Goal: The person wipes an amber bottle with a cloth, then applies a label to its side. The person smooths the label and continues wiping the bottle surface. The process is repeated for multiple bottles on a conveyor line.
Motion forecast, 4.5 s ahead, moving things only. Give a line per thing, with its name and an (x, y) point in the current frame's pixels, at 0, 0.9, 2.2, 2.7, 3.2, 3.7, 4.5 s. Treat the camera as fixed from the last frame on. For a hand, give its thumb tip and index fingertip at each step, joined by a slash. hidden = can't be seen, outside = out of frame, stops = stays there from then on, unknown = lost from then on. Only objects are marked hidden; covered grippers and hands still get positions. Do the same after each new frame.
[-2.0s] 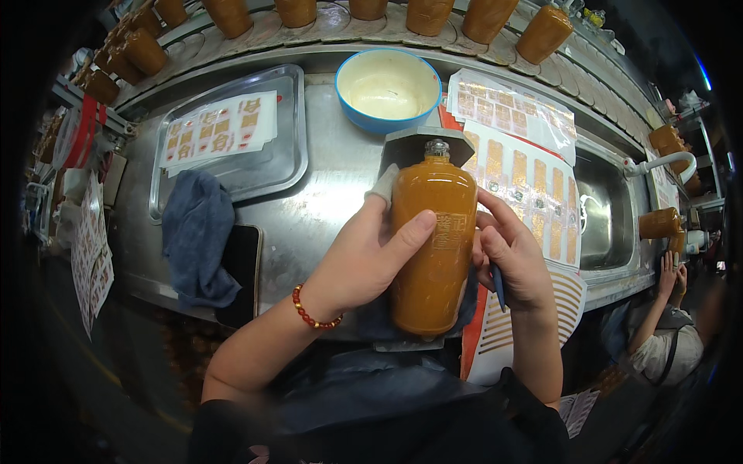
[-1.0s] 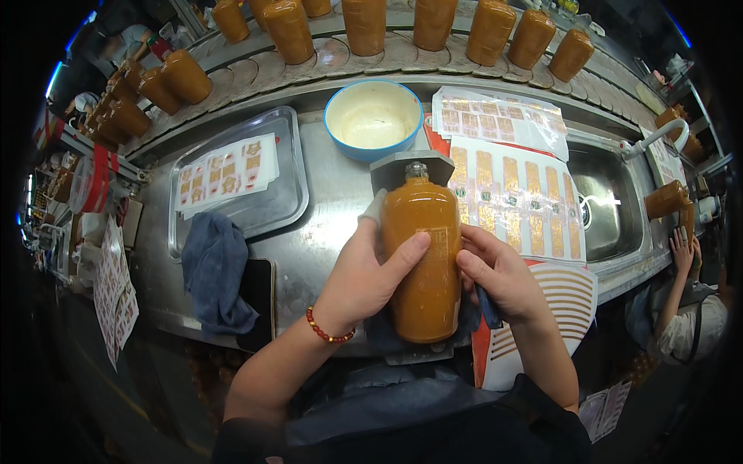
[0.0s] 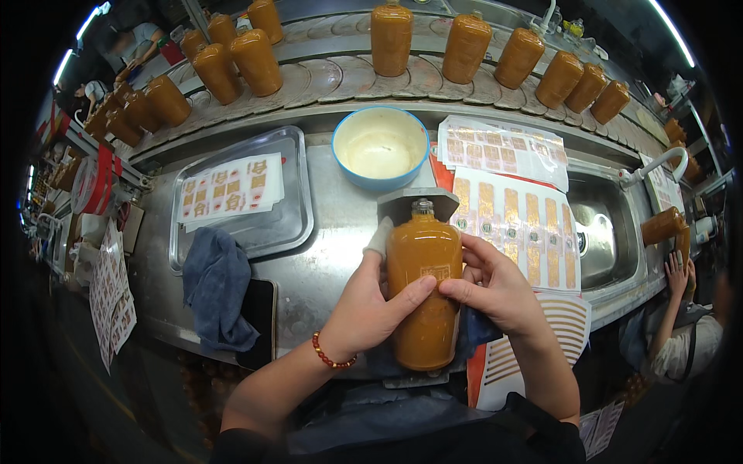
dark blue squeegee card: (485, 325) (482, 326) (468, 355) (462, 348) (486, 332) (479, 321) (480, 318)
left hand: (430, 280)/(395, 226) (431, 272)/(398, 221) (430, 313)/(395, 237) unknown
right hand: (440, 286)/(443, 236) (443, 280)/(444, 237) (457, 363)/(469, 325) (449, 355)/(459, 318) (483, 296)/(470, 292) (436, 298)/(453, 235) (436, 297)/(451, 234)

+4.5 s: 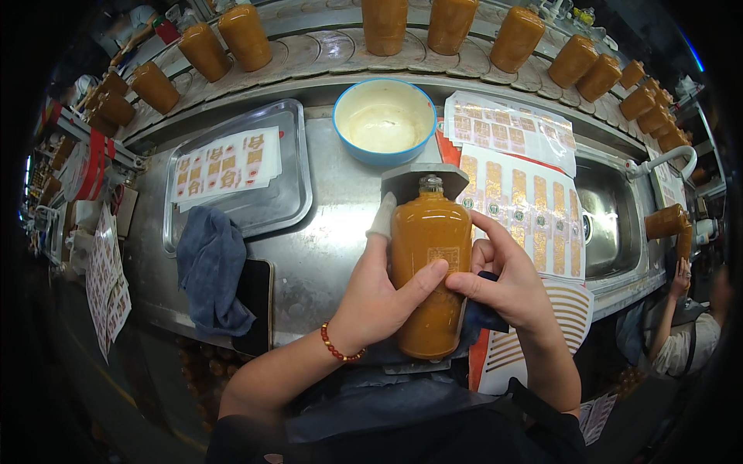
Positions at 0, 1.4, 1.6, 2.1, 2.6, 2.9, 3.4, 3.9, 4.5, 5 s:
dark blue squeegee card: (488, 305) (484, 315) (483, 313) (485, 315) (487, 314) (485, 314) (484, 314) (488, 315) (466, 340) (466, 337)
left hand: (442, 265)/(404, 205) (436, 273)/(404, 212) (436, 268)/(403, 211) (435, 282)/(403, 213) (431, 270)/(398, 211) (433, 276)/(400, 213) (434, 278)/(400, 212) (417, 270)/(397, 215) (429, 289)/(396, 219) (429, 288)/(399, 219)
right hand: (444, 282)/(460, 217) (445, 297)/(462, 225) (443, 295)/(462, 222) (448, 294)/(461, 224) (450, 296)/(461, 225) (449, 297)/(461, 226) (450, 293)/(460, 225) (489, 304)/(486, 269) (459, 344)/(472, 311) (459, 342)/(471, 308)

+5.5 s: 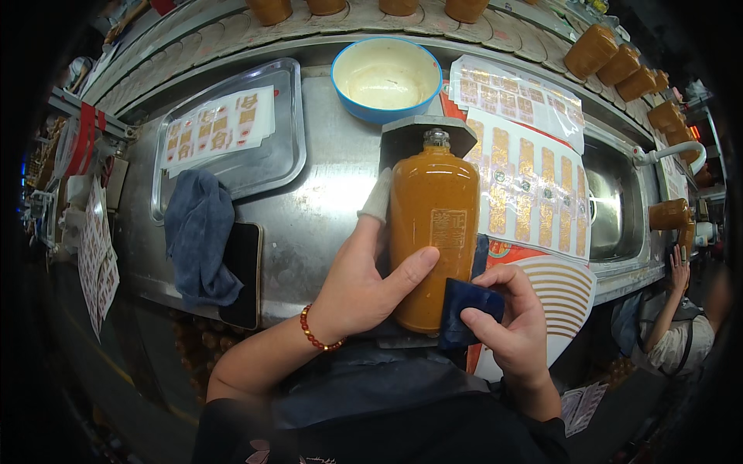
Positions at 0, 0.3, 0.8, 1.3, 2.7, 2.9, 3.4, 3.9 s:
amber ceramic bottle: (433, 234) (432, 235) (422, 241) (417, 234) (430, 241) (434, 233) (418, 240) (416, 239)
dark blue squeegee card: (470, 313) (471, 313) (507, 188) (441, 233) (462, 183) (395, 333) (523, 160) (515, 149)
left hand: (431, 254)/(400, 180) (431, 254)/(398, 180) (441, 278)/(399, 190) (432, 283)/(394, 201) (429, 314)/(389, 211) (428, 316)/(390, 210) (425, 324)/(384, 210) (424, 320)/(383, 209)
right hand: (462, 317)/(476, 280) (465, 315)/(479, 278) (480, 217)/(486, 188) (457, 210)/(456, 183) (462, 228)/(452, 206) (440, 319)/(418, 302) (479, 235)/(476, 212) (489, 202)/(485, 173)

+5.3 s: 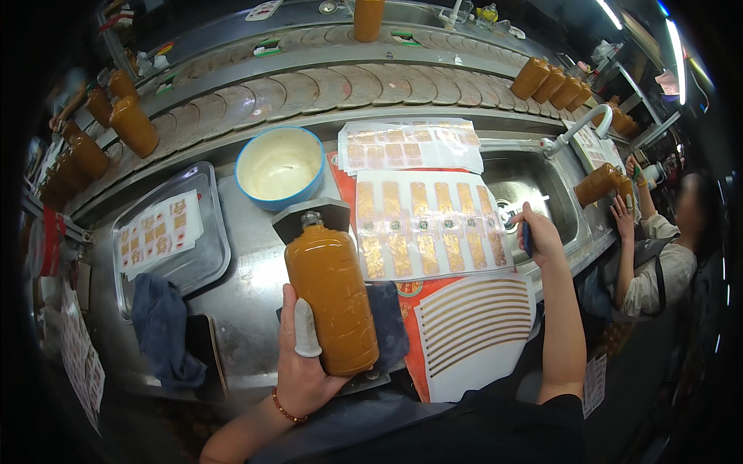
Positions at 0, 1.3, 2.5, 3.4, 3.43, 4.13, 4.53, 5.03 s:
dark blue squeegee card: (527, 238) (509, 286) (496, 289) (491, 283) (489, 283) (421, 384) (455, 348) (395, 305)
gold decal label with red logo: (179, 224) (179, 224) (179, 223) (167, 207) (164, 203) (350, 367) (402, 307) (336, 284)
left hand: (364, 365)/(298, 297) (189, 216)/(185, 196) (189, 203)/(185, 198) (180, 196)/(169, 194) (176, 194)/(166, 192) (335, 388)/(321, 313) (336, 304)/(288, 246) (333, 313)/(286, 250)
right hand: (521, 204)/(510, 219) (499, 247)/(491, 257) (487, 252)/(478, 263) (481, 245)/(473, 255) (480, 242)/(471, 252) (378, 341)/(364, 340) (424, 318)/(423, 308) (352, 290)/(354, 279)

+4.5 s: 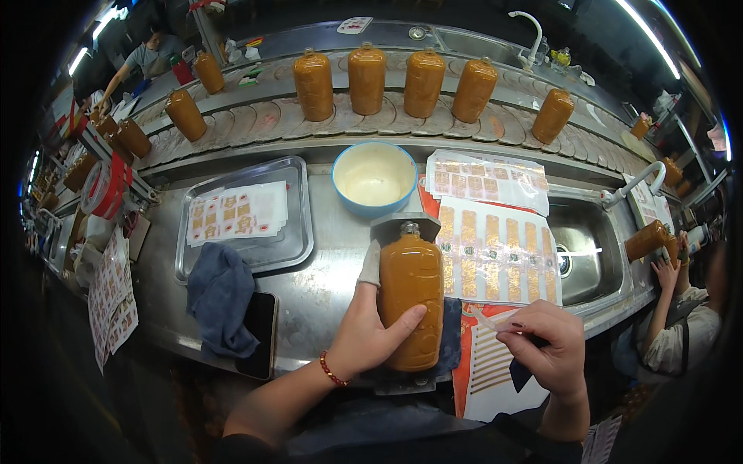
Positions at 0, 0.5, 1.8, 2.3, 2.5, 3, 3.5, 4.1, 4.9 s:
dark blue squeegee card: (522, 367) (477, 320) (458, 298) (456, 298) (453, 299) (451, 296) (455, 293) (456, 296) (458, 301)
gold decal label with red logo: (488, 320) (436, 296) (424, 286) (421, 285) (420, 282) (415, 284) (412, 287) stops
left hand: (417, 312)/(382, 249) (414, 319)/(377, 253) (426, 319)/(388, 254) (427, 319)/(380, 255) (419, 309)/(376, 249) (408, 282)/(381, 230) (402, 261)/(390, 226) stops
right hand: (501, 335)/(503, 326) (440, 300)/(443, 290) (424, 271)/(428, 261) (420, 269)/(426, 259) (420, 266)/(424, 250) (421, 260)/(417, 239) (418, 254)/(417, 237) (416, 251)/(415, 241) (416, 256)/(414, 242)

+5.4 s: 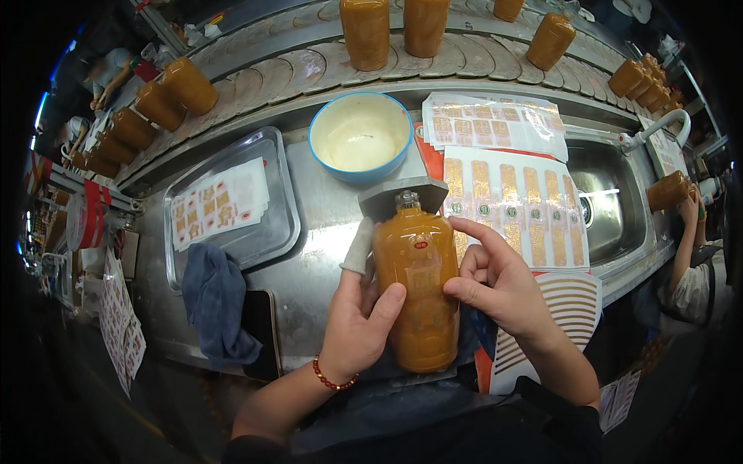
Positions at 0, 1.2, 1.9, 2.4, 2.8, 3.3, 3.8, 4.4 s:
dark blue squeegee card: (486, 331) (485, 324) (489, 331) (483, 347) (486, 349) (489, 340) (486, 346) (497, 345)
left hand: (402, 284)/(370, 223) (412, 273)/(378, 219) (417, 300)/(377, 228) (428, 324)/(385, 240) (424, 316)/(386, 241) unknown
right hand: (445, 287)/(447, 225) (436, 282)/(446, 222) (443, 292)/(450, 231) (437, 325)/(451, 245) (441, 321)/(450, 245) (452, 297)/(443, 252) (448, 308)/(444, 256) (454, 310)/(455, 251)

